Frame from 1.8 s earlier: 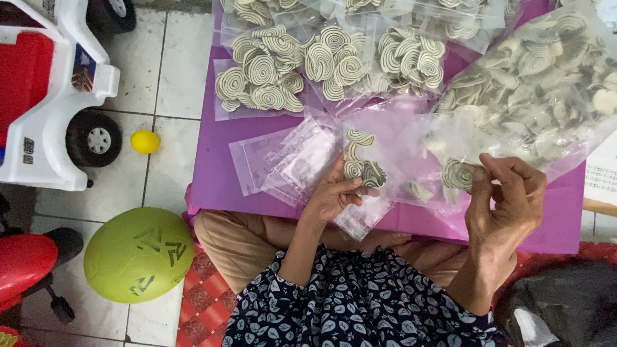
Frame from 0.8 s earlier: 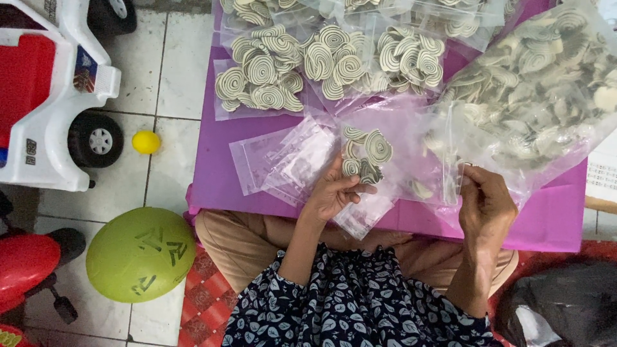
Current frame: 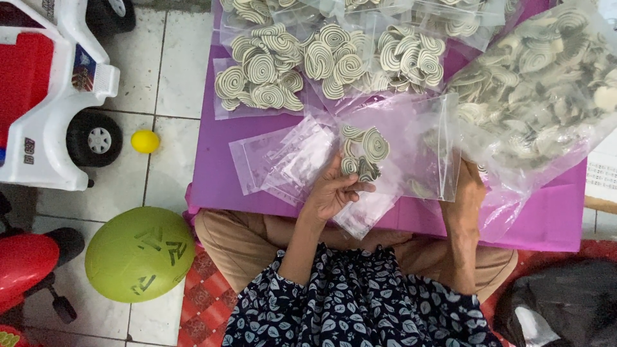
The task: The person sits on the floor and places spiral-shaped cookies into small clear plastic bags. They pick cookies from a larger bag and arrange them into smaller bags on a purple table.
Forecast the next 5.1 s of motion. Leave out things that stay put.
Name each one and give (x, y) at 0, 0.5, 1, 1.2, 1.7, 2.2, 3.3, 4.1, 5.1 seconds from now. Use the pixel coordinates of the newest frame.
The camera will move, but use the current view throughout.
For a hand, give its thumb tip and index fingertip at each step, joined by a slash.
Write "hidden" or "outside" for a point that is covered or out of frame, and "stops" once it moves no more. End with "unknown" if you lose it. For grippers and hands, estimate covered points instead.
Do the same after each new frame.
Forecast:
small clear zip bag: (398, 149) (397, 149) (398, 151) (398, 151) (399, 154) (399, 156) (385, 147) (390, 144) (390, 144)
spiral cookie: (375, 146) (376, 145) (376, 145) (376, 145) (378, 147) (382, 150) (364, 140) stops
spiral cookie: hidden hidden hidden (473, 168) (490, 170) (466, 165) (379, 150) (384, 152) (385, 153)
right hand: (446, 167)/(447, 165) (419, 154)/(436, 152) (450, 171)/(458, 160) (461, 176)/(461, 167) (502, 180)/(510, 170) (489, 179)/(485, 159) (466, 173)/(464, 162) (451, 168)/(451, 149) (463, 179)/(461, 162)

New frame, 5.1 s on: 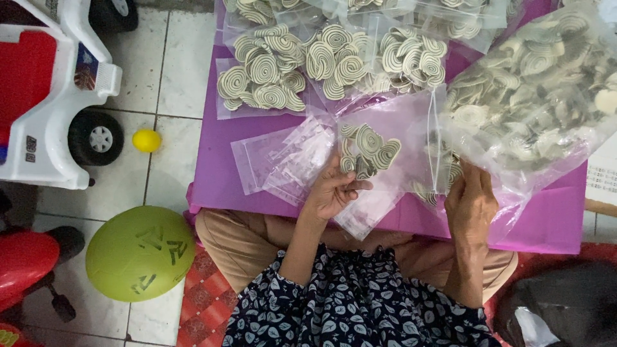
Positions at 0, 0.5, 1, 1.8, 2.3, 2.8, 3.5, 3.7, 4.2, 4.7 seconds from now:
small clear zip bag: (391, 145) (393, 144) (393, 144) (393, 144) (393, 144) (396, 150) (400, 158) (397, 155) (395, 148) (395, 148)
spiral cookie: hidden hidden hidden (467, 167) (465, 168) (486, 176) (387, 181) (387, 178) stops
right hand: (464, 180)/(462, 163) (441, 160)/(443, 150) (447, 173)/(441, 164) (457, 179)/(449, 170) (458, 184)/(458, 170) (487, 180)/(499, 163) (486, 161)/(472, 155) (487, 167)/(480, 158) (450, 168)/(450, 155) (439, 175)/(447, 167)

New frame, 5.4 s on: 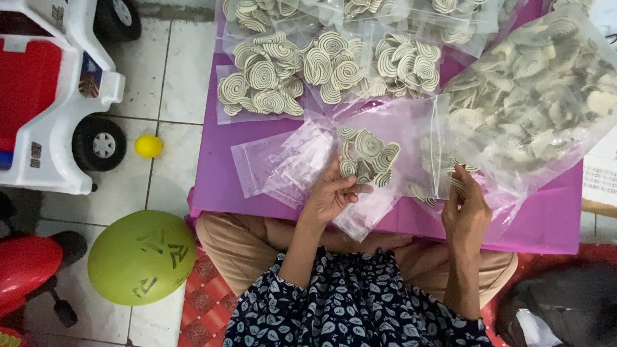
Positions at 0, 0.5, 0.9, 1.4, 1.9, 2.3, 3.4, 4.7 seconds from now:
spiral cookie: (464, 170) (485, 162) (459, 153) (404, 138) (402, 135) (406, 139) (388, 132) (355, 146)
left hand: (355, 179)/(350, 154) (356, 181)/(342, 143) (358, 182)/(353, 152) (357, 181)/(353, 159) (357, 181)/(350, 146) (357, 183)/(351, 160) (364, 189)/(364, 155) (354, 188)/(357, 172)
right hand: (455, 190)/(459, 165) (484, 171)/(512, 157) (470, 155)/(480, 145) (486, 156)/(501, 136) (491, 177)/(489, 152) (442, 171)/(476, 122) (418, 185)/(425, 106) (425, 185)/(425, 185)

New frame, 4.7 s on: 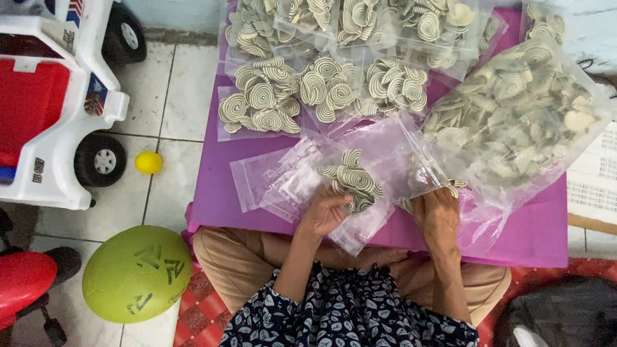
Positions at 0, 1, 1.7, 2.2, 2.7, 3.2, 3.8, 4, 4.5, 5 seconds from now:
spiral cookie: (352, 158) (357, 153) (363, 157) (367, 163) (367, 165) (352, 156) stops
spiral cookie: (455, 185) (467, 182) (432, 176) (392, 197) (383, 198) (371, 185) stops
left hand: (352, 198)/(354, 182) (348, 187)/(349, 174) (350, 189)/(351, 174) (353, 194)/(354, 179) (355, 194)/(361, 181) (345, 185)/(351, 180) stops
right hand: (419, 195)/(420, 195) (476, 186)/(480, 176) (451, 174)/(446, 165) (457, 189)/(472, 153) (437, 193)/(446, 146) (448, 197)/(440, 182) (410, 188)/(413, 160) (413, 181)/(420, 168) (416, 163)/(417, 154) (428, 179)/(428, 169)

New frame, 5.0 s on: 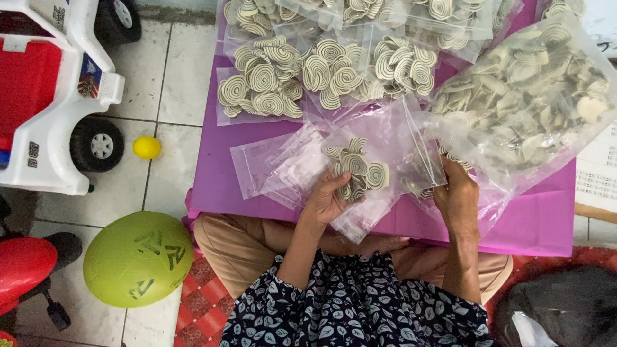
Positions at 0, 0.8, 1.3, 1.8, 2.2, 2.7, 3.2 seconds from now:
spiral cookie: (455, 159) (465, 182) (458, 158) (386, 160) stops
right hand: (435, 171)/(435, 160) (477, 186)/(479, 178) (475, 161)/(478, 153) (461, 153)/(470, 140) (451, 173)/(444, 165) (409, 176)/(419, 152) (421, 150)/(425, 148)

